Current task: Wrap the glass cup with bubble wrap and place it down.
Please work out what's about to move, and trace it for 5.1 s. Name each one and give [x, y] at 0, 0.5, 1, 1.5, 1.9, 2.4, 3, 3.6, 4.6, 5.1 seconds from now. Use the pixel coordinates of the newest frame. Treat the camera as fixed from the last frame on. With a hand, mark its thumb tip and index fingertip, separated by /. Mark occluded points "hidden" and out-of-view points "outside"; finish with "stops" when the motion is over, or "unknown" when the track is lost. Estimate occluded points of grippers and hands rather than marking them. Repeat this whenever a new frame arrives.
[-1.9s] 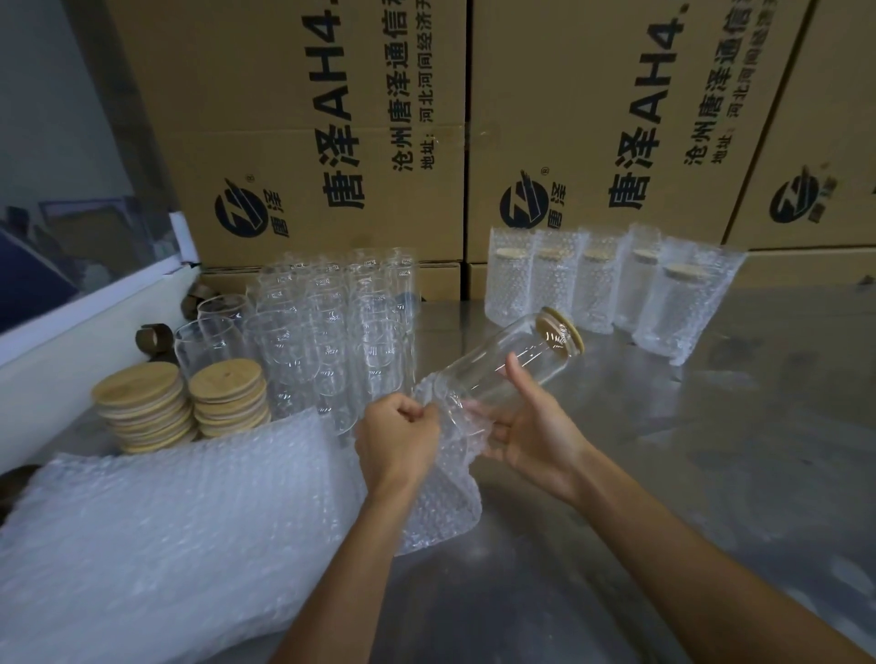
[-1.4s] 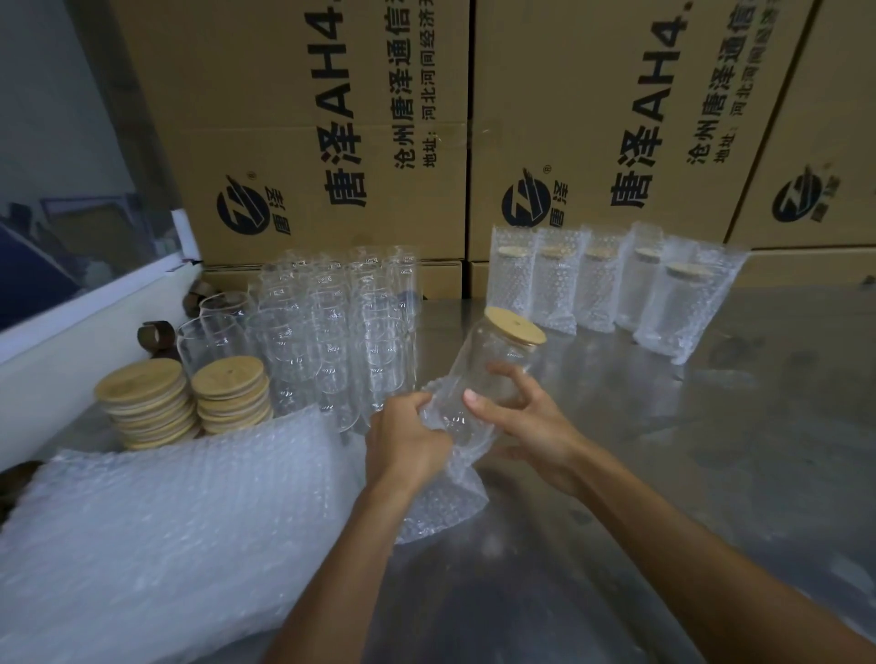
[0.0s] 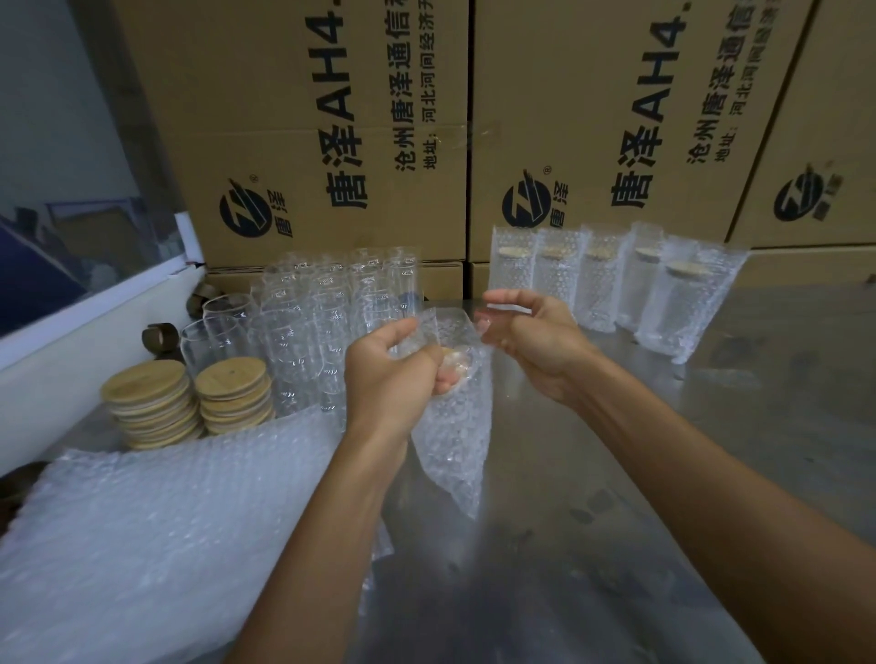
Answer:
glass cup with wooden lid: [449, 404] [451, 408] [457, 412] [469, 410] [469, 409] [472, 410] [479, 400] [604, 329] [612, 301] [618, 302]
bubble wrap bag: [449, 408] [454, 405] [457, 421] [474, 414] [472, 412] [475, 408] [488, 391] [605, 325] [614, 296] [621, 297]
left hand: [427, 357]/[411, 314] [439, 339]/[426, 331] [472, 375]/[409, 331] [443, 365]/[435, 363] [442, 360]/[418, 343] [509, 402]/[454, 352] [495, 360]/[462, 334] [537, 458]/[514, 429] [538, 468]/[515, 456] [540, 473]/[520, 456]
right hand: [481, 340]/[481, 301] [440, 415]/[463, 344] [444, 392]/[447, 351] [460, 384]/[459, 348] [492, 345]/[484, 335] [464, 483]/[467, 398] [468, 469]/[483, 388] [564, 364]/[608, 343] [588, 324]/[639, 313] [592, 335]/[645, 334]

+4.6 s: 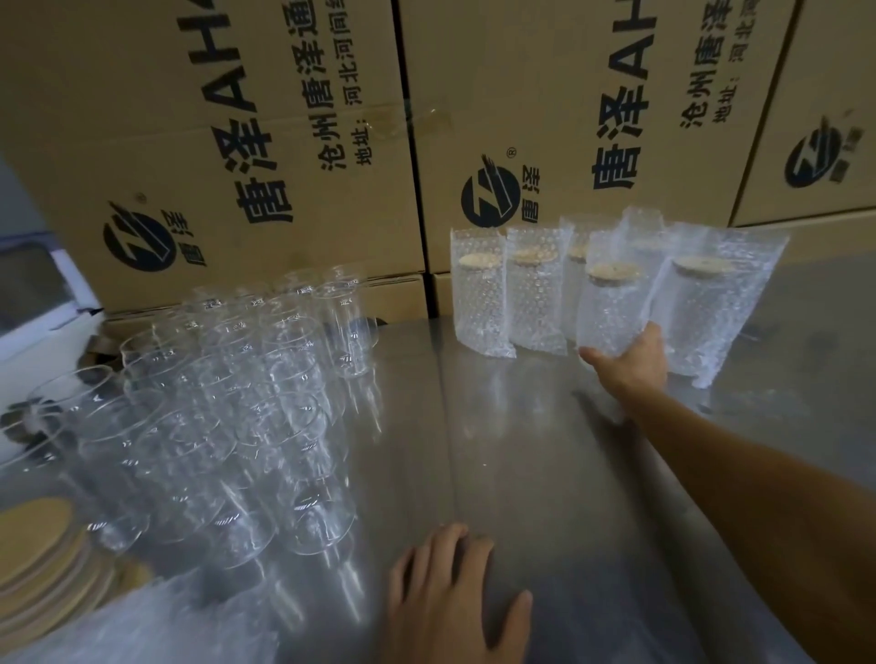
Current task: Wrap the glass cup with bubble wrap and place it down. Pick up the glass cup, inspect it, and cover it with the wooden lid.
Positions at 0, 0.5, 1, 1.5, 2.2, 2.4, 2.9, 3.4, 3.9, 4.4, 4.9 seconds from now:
glass cup with wooden lid: [610, 319] [620, 320] [616, 340] stops
bubble wrap bag: [613, 312] [622, 313] [617, 337] stops
clear glass cup: [311, 482] [311, 482] [311, 482] [313, 474] [362, 488] [361, 500] [353, 520] [356, 519] [360, 513] [366, 514] [371, 496]
left hand: [532, 610]/[499, 573] [535, 618]/[505, 574] [482, 566]/[471, 574] [343, 562]/[338, 574] [387, 562]/[298, 504] [382, 567]/[305, 507] [385, 573]/[309, 526] [379, 560]/[309, 524] [390, 566]/[306, 511] [382, 564]/[307, 516] [425, 574]/[342, 516]
right hand: [582, 345]/[644, 324] [588, 360]/[654, 351] [449, 410]/[464, 394] [247, 464]/[290, 464] [294, 528]/[319, 482] [274, 588]/[305, 459] [337, 487]/[318, 517] [244, 638]/[317, 500] [350, 520]/[321, 501] [299, 585]/[340, 516] [327, 491]/[342, 445]

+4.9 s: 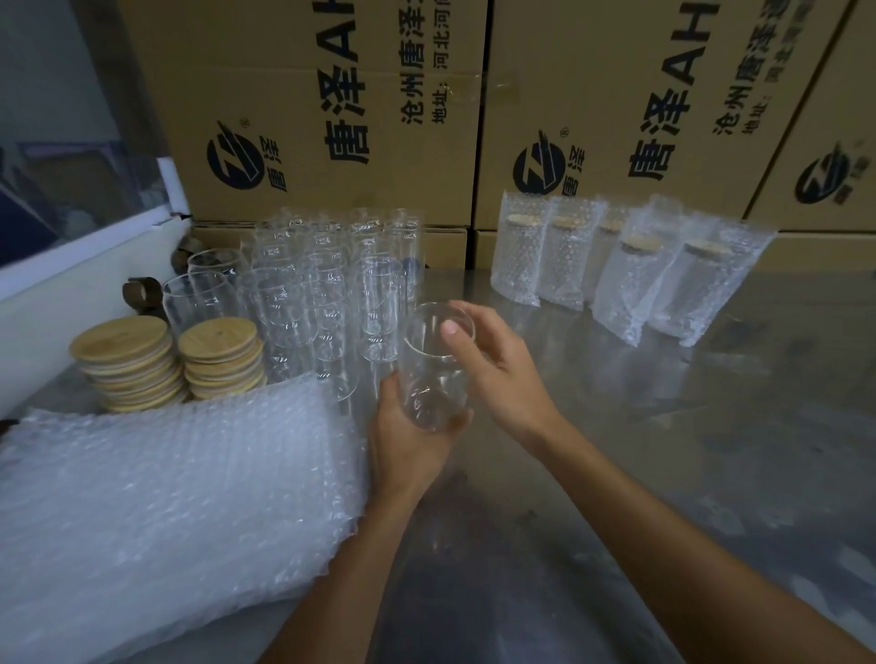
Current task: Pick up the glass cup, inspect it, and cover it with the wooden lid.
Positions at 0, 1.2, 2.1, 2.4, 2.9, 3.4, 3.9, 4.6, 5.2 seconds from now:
clear glass cup: [437, 366] [421, 365] [428, 362] [437, 363] [437, 361] [466, 356] [457, 345] [465, 355] [472, 342]
left hand: [476, 411]/[421, 370] [461, 383]/[388, 339] [460, 389]/[382, 339] [472, 393]/[396, 338] [473, 390]/[395, 335] [478, 404]/[427, 338] [489, 398]/[432, 345] [481, 396]/[448, 355] [462, 389]/[463, 390]
right hand: [444, 322]/[443, 308] [463, 317]/[428, 326] [414, 337]/[422, 314] [442, 303]/[439, 329] [460, 313]/[439, 327] [461, 358]/[470, 333] [479, 335]/[485, 305] [461, 328]/[494, 283] [473, 296]/[499, 279]

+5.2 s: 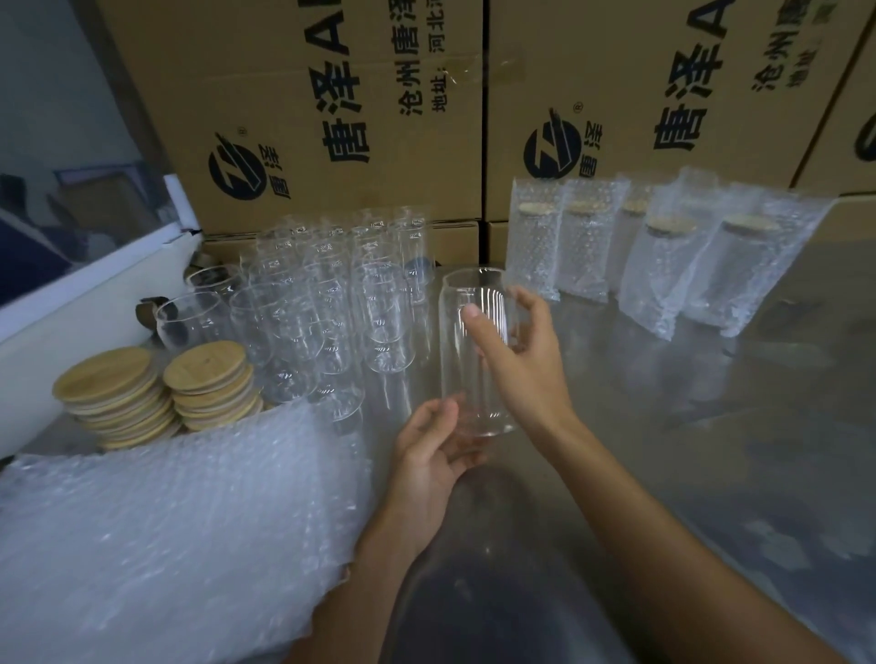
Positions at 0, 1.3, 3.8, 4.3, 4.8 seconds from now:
clear glass cup: [478, 352] [468, 364] hidden [423, 374] [423, 375]
round wooden lid: [204, 366] [204, 366] [250, 323] [402, 325] [410, 329]
left hand: [466, 407]/[470, 405] [480, 407]/[461, 376] unknown
right hand: [469, 306]/[503, 281] [478, 319]/[482, 292] [211, 349]/[227, 285] [383, 336]/[381, 300] [384, 329]/[387, 308]

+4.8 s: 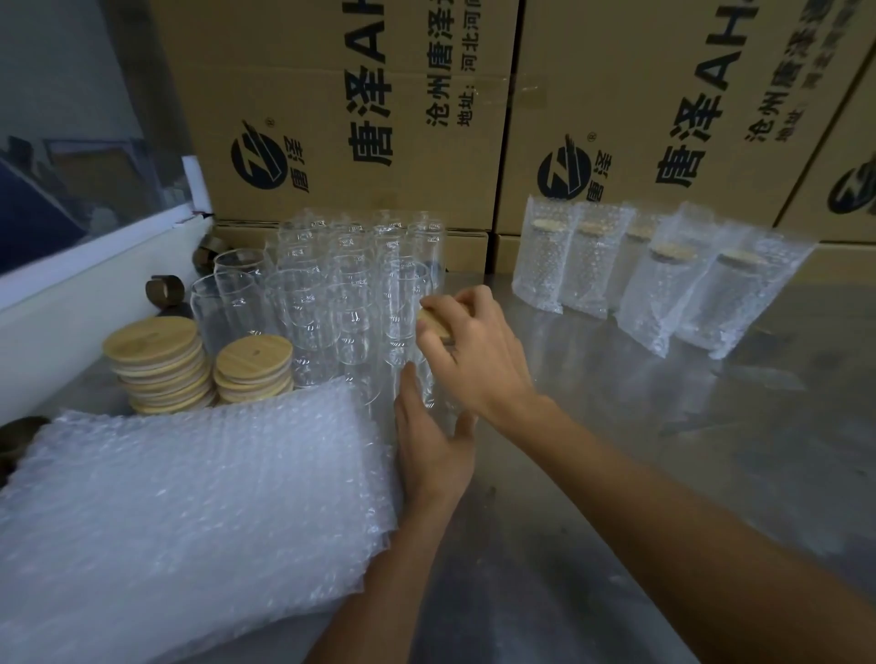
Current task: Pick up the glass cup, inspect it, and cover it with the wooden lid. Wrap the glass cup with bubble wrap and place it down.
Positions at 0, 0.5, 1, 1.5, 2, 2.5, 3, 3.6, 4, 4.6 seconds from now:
clear glass cup: [443, 370] [444, 372] [444, 373] [452, 372] [482, 370] [513, 350] stops
round wooden lid: [441, 323] [443, 322] [446, 326] [452, 326] [483, 321] [511, 299] stops
bubble wrap bag: hidden hidden hidden hidden hidden [232, 469] [259, 464] [275, 416] [400, 394] [422, 439]
left hand: [469, 405]/[409, 363] [470, 405]/[419, 363] [470, 404]/[407, 366] [479, 412]/[422, 367] [489, 417]/[441, 373] [512, 427]/[498, 423] [337, 450]/[320, 465] [334, 372]/[337, 387] [452, 344]/[463, 354] [485, 406]/[487, 406]
right hand: [422, 320]/[423, 302] [419, 320]/[433, 311] [422, 326]/[422, 306] [425, 329]/[430, 307] [445, 387]/[485, 339] [500, 414]/[521, 414] [510, 411]/[522, 405] [530, 406]/[547, 407] [477, 338]/[437, 362] [479, 424]/[476, 419]

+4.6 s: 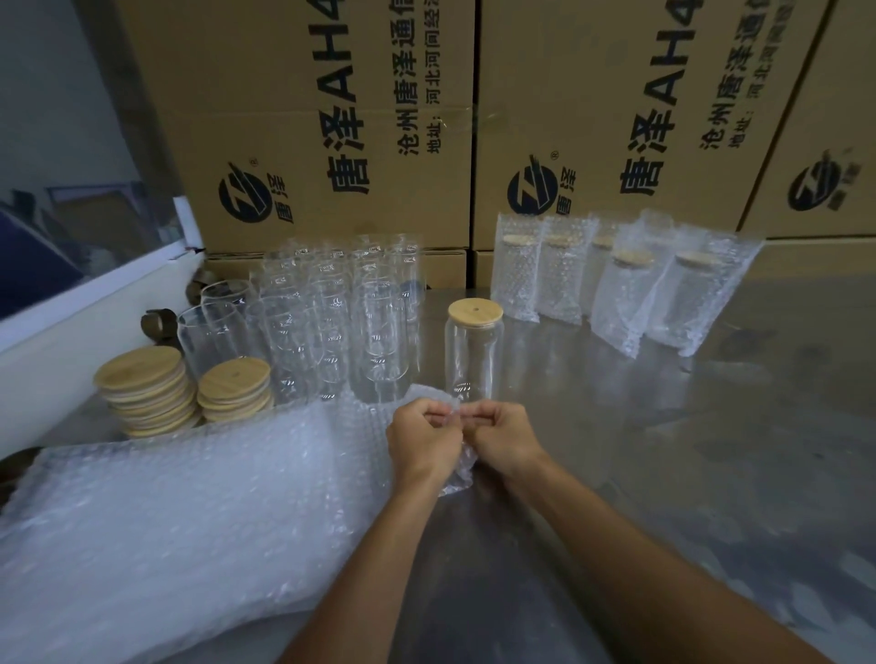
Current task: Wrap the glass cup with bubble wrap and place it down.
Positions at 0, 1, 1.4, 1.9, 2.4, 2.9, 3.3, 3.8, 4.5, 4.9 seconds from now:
clear glass cup: [474, 359] [474, 359] [474, 359] [476, 361] [507, 355] [497, 381] [478, 371] [455, 390] [429, 396] [457, 392]
round wooden lid: [475, 311] [475, 311] [475, 311] [479, 309] [558, 329] [537, 336] [509, 320] [458, 337] [423, 343] [454, 346]
bubble wrap bag: [390, 445] [419, 443] [425, 446] [426, 448] [430, 451] [431, 451] [436, 442] [442, 442] [438, 392] [456, 392]
left hand: [456, 413]/[456, 413] [407, 406]/[421, 420] [414, 410]/[422, 425] [421, 409]/[431, 421] [424, 411]/[429, 422] [421, 409]/[428, 422] [410, 393]/[420, 411] [412, 387]/[424, 401] [385, 316]/[397, 328] [410, 313]/[414, 321]
right hand: [452, 431]/[450, 426] [463, 410]/[470, 413] [502, 390]/[499, 386] [448, 366]/[488, 335] [513, 333]/[489, 365] [482, 381]/[492, 376] [455, 385]/[482, 346] [473, 421]/[468, 377] [492, 318]/[487, 308] [496, 294]/[501, 289]

